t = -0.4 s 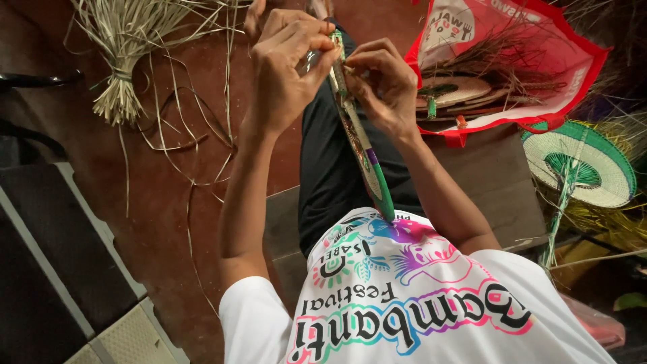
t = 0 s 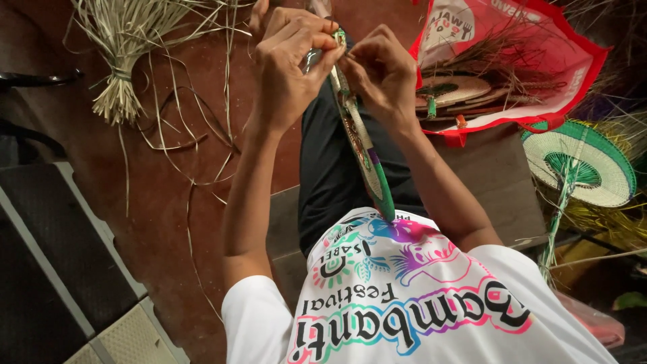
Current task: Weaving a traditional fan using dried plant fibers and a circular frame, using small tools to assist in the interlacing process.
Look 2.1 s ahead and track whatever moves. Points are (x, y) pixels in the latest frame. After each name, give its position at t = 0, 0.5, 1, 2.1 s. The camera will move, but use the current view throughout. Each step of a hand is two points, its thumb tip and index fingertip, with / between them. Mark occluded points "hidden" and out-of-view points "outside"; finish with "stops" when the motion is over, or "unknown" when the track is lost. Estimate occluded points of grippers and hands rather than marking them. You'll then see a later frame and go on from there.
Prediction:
left hand: (342, 43)/(337, 50) (340, 50)/(333, 52) (342, 52)/(340, 46) (353, 37)/(348, 34)
right hand: (340, 63)/(351, 63) (346, 83)/(355, 88) (358, 94)/(365, 98) (368, 75)/(361, 50)

